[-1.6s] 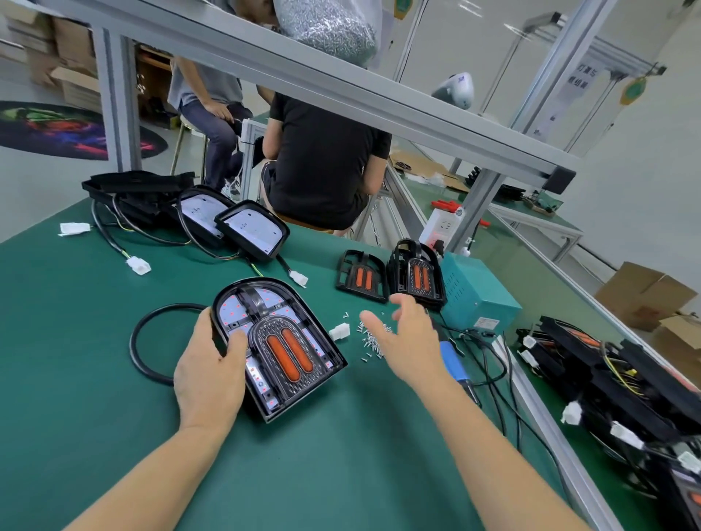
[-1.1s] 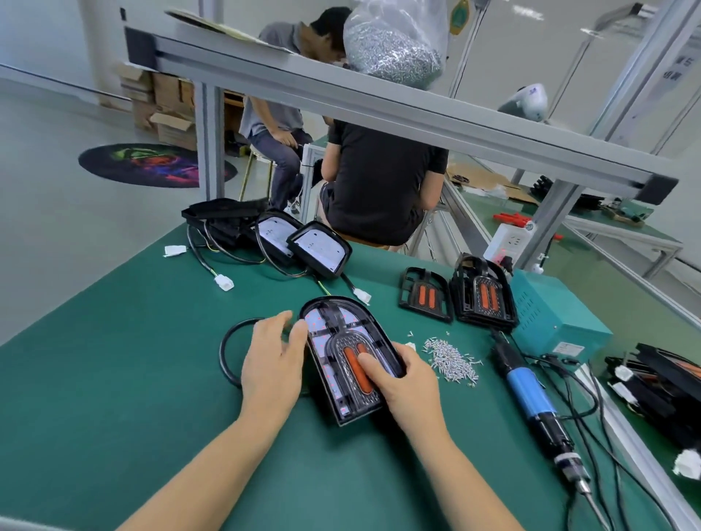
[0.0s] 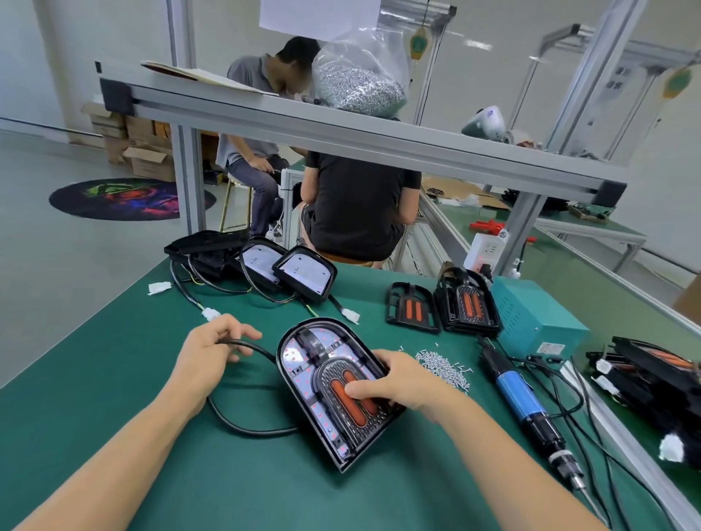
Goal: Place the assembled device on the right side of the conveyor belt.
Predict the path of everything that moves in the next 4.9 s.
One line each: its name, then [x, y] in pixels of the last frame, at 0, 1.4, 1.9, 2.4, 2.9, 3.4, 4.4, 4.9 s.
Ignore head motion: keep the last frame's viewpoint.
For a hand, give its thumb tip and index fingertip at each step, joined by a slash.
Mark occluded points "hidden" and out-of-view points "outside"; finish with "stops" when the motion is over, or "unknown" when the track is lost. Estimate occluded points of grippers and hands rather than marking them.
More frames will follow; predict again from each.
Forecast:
assembled black lamp with orange strips: [340, 391] [329, 353] [316, 354] [340, 350] [454, 363] [629, 398] outside [674, 338]
left hand: [218, 359]/[232, 344] [314, 364]/[326, 350] [302, 359]/[311, 349] [324, 356]/[331, 342] [438, 361]/[444, 348] [604, 393]/[607, 383] [657, 332]/[633, 313] [647, 341]/[629, 324]
right hand: [342, 393]/[347, 370] [352, 330]/[341, 339] [368, 349]/[378, 349] [385, 340]/[369, 347] [480, 353]/[483, 340] [661, 398]/[648, 380] outside outside

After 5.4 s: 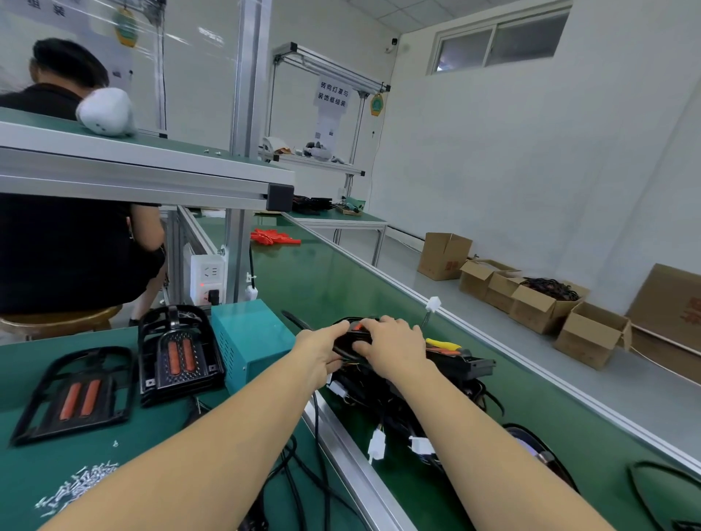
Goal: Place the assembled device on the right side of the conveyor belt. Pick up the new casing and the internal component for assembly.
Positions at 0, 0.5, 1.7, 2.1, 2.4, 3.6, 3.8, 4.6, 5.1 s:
assembled black lamp with orange strips: [353, 337] [345, 333] [339, 334] [349, 324] [357, 325] stops
left hand: [351, 324]/[340, 331] [329, 342]/[318, 353] [273, 403]/[267, 354] [160, 435]/[162, 386] [132, 454]/[136, 399] outside outside outside outside
right hand: [352, 339]/[362, 323] [353, 334]/[365, 327] [330, 339]/[339, 326] [330, 353]/[326, 342] [263, 353]/[261, 327] outside outside outside outside

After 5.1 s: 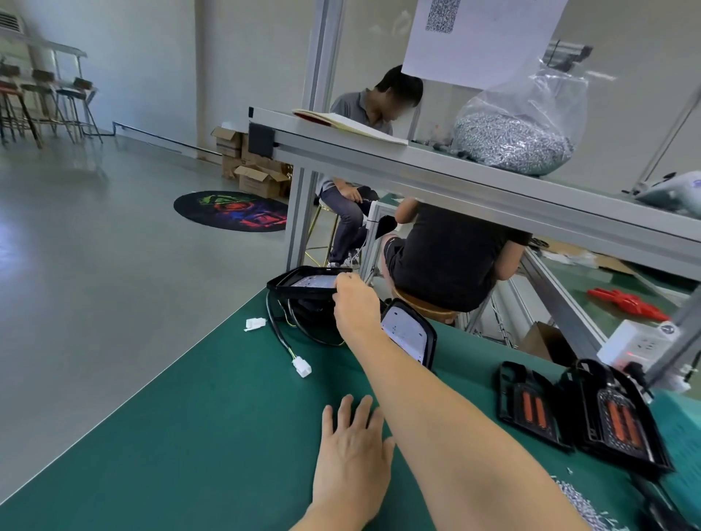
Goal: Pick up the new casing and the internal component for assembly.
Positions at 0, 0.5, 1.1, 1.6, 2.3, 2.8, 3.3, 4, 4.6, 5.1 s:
black casing with white board and cable: [310, 282] [334, 273] [386, 398] [408, 470] [427, 488] [418, 464] [420, 459] [422, 461] [434, 461] [441, 466]
black insert with orange strips: [619, 419] [619, 419] [619, 419] [619, 419] [619, 419] [619, 419] [615, 412] [483, 403] [449, 467] [459, 473]
left hand: [385, 429]/[382, 394] [351, 403]/[362, 381] [311, 357]/[327, 360] [335, 422]/[339, 414] [394, 466]/[412, 461] [392, 450]/[408, 425] [390, 444]/[406, 422] [387, 423]/[402, 438] [400, 457]/[415, 441] [412, 449]/[415, 453]
right hand: [348, 291]/[340, 290] [367, 303]/[365, 299] [441, 457]/[435, 450] outside outside [551, 439]/[573, 417] [570, 422]/[583, 429] [505, 497]/[488, 465] outside outside/[413, 501]

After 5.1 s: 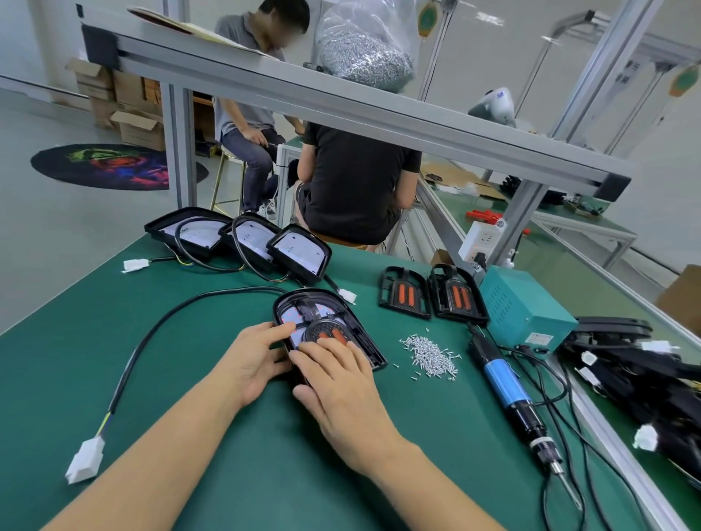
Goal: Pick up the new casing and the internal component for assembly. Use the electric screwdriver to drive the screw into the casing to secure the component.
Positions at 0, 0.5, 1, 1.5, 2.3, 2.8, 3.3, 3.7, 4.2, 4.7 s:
black casing with white board and cable: [322, 334] [323, 334] [331, 345] [332, 347] [339, 372] [343, 371] [351, 371] stops
black insert with orange strips: [332, 332] [334, 331] [338, 348] [337, 346] [341, 369] [338, 368] [347, 380] stops
blue and black electric screwdriver: [505, 382] [505, 382] [505, 382] [505, 382] [505, 382] [494, 371] [489, 365] stops
left hand: [298, 327]/[300, 328] [285, 317]/[303, 325] [290, 319]/[307, 324] [291, 321]/[308, 326] [295, 334]/[292, 301] [297, 336]/[310, 307] [425, 337]/[432, 344] [398, 367]/[401, 357] [392, 352]/[402, 355] [395, 360]/[396, 351]
right hand: [299, 382]/[296, 358] [317, 370]/[308, 351] [375, 336]/[382, 346] [377, 331]/[379, 340] [374, 349]/[366, 357] [481, 364]/[491, 347] [477, 374]/[499, 365] [473, 368]/[496, 367] stops

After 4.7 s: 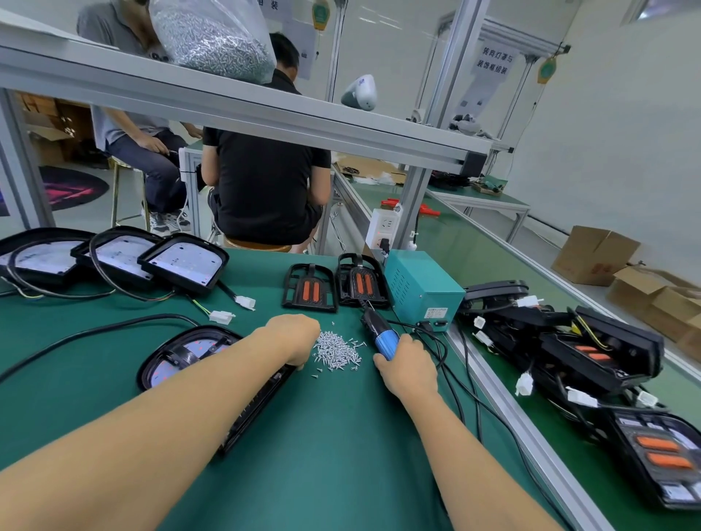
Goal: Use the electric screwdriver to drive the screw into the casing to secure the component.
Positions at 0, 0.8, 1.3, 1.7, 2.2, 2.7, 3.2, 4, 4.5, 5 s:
black casing with white board and cable: [214, 378] [214, 378] [214, 378] [214, 378] [214, 378] [214, 378] [217, 390] [233, 382] [227, 384] [226, 384]
black insert with orange strips: [242, 393] [242, 393] [242, 393] [242, 393] [242, 393] [242, 393] [235, 386] [251, 383] stops
blue and black electric screwdriver: [388, 344] [396, 282] [340, 259] [322, 262] [314, 271] [326, 277] [345, 287] [295, 270] [269, 265] [242, 260]
small silver screw: hidden [268, 308] [235, 337] [225, 346] [224, 346] [231, 340] [252, 356] [225, 338] [209, 340] [194, 343]
left hand: [295, 360]/[295, 352] [264, 318]/[266, 310] [230, 350]/[237, 349] [223, 354]/[229, 352] [219, 354]/[227, 353] [224, 348]/[233, 349] [167, 354]/[149, 329] [179, 336]/[183, 339] [183, 332]/[190, 333] [182, 333]/[189, 332]
right hand: [378, 350]/[400, 343] [371, 273]/[380, 256] [346, 225]/[357, 217] [331, 229]/[343, 222] [324, 239]/[340, 225] [336, 247]/[353, 233] [349, 259]/[369, 242] [302, 248]/[320, 234] unknown

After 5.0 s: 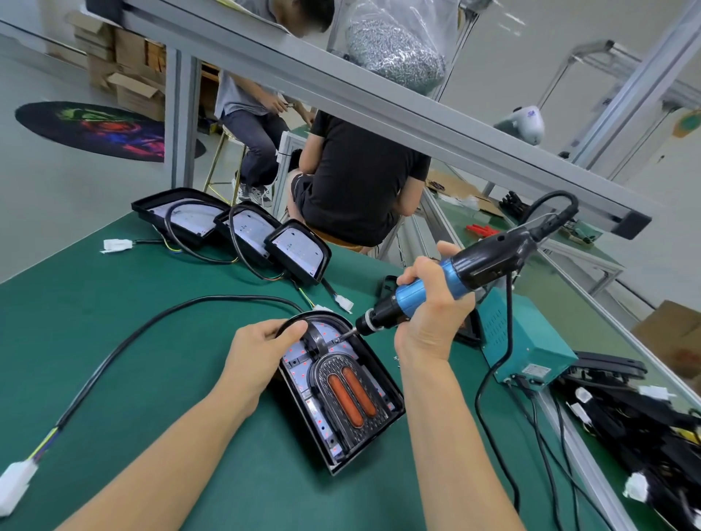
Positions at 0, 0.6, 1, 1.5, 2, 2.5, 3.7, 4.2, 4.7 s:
blue and black electric screwdriver: [427, 288] [427, 289] [425, 290] [421, 287] [418, 287] [415, 291] [536, 347] [538, 356] [508, 355]
left hand: [303, 324]/[308, 324] [305, 328]/[308, 324] [304, 330]/[307, 325] [304, 328]/[306, 324] [303, 328]/[305, 324] [303, 329]/[306, 325] [292, 353]/[296, 326] [283, 350]/[290, 317] [288, 351]/[309, 321]
right hand: [410, 263]/[438, 251] [406, 270]/[423, 239] [407, 269]/[426, 248] [402, 259]/[414, 262] [400, 261]/[417, 249] [398, 264]/[415, 252] [519, 315]/[542, 299] [521, 325]/[545, 310] [491, 324]/[512, 310]

